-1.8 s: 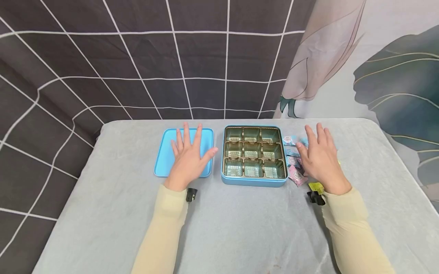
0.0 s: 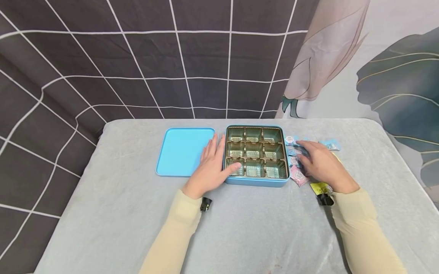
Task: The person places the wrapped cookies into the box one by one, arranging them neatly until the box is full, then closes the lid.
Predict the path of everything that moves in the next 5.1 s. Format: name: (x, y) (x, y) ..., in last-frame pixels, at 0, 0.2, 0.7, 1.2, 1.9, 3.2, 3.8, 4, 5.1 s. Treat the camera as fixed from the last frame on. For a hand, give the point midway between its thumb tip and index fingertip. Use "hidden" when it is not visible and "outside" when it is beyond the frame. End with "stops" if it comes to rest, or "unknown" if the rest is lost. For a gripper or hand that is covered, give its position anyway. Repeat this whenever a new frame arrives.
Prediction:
light blue wrapped cookie: (294, 151) (294, 151) (294, 151) (294, 151) (294, 151) (294, 150) (294, 147) (294, 146) (290, 136)
left hand: (235, 149) (236, 150) (237, 155) (238, 158) stops
right hand: (302, 148) (302, 149) (301, 150) (300, 149) (298, 151) (299, 150) (300, 147) (300, 146) (295, 135)

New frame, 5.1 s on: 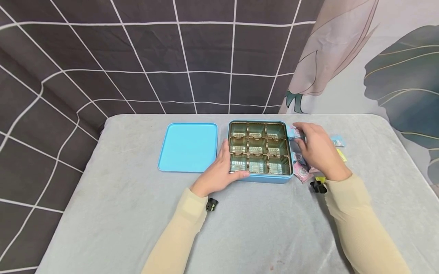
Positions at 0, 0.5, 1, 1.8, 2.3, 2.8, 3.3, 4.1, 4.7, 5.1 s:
light blue wrapped cookie: (294, 132) (288, 129) (284, 128) (279, 128) (276, 130) (275, 131) (274, 132) stops
right hand: (300, 132) (295, 131) (289, 129) (284, 129) (282, 129) (280, 131) (279, 131) stops

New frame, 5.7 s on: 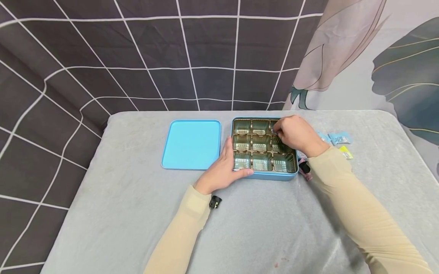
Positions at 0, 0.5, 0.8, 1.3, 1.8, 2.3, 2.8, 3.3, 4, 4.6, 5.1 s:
light blue wrapped cookie: (323, 137) (323, 137) (323, 137) (323, 137) (323, 137) (323, 137) (323, 137) (323, 137) (323, 137) (309, 136) (309, 137)
right hand: (280, 130) (280, 129) (282, 128) (285, 126) (292, 125) (303, 129) (312, 130) (321, 133) (322, 135) (318, 136) (317, 136)

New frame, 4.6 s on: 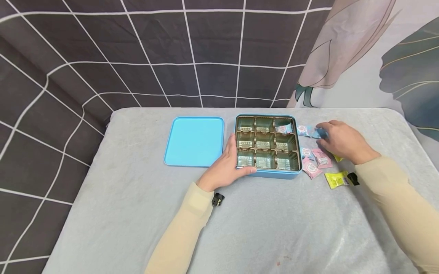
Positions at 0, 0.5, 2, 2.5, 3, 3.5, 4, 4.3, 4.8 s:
light blue wrapped cookie: (319, 133) (319, 134) (322, 134) (323, 131) (323, 130) (323, 131) (323, 131) (325, 129) (327, 126)
right hand: (323, 134) (322, 134) (324, 134) (325, 131) (326, 129) (329, 130) (329, 130) (329, 129) (333, 127)

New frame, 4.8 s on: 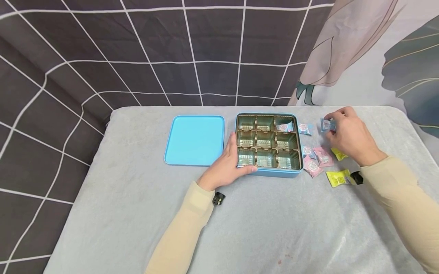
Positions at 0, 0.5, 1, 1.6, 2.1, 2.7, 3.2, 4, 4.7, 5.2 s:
light blue wrapped cookie: (329, 125) (329, 120) (328, 115) (316, 114) (310, 112) (300, 113) (290, 114) (281, 120) (275, 120) (269, 123)
right hand: (334, 125) (338, 121) (337, 116) (323, 114) (317, 113) (308, 114) (298, 115) (289, 120) (282, 119) (276, 123)

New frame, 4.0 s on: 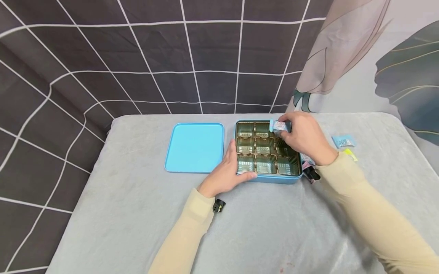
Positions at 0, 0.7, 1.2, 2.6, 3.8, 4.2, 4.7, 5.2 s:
light blue wrapped cookie: (279, 126) (272, 126) (268, 129) (261, 133) stops
right hand: (287, 126) (280, 125) (274, 129) (266, 130) (269, 138) (271, 133) (288, 126) (302, 127)

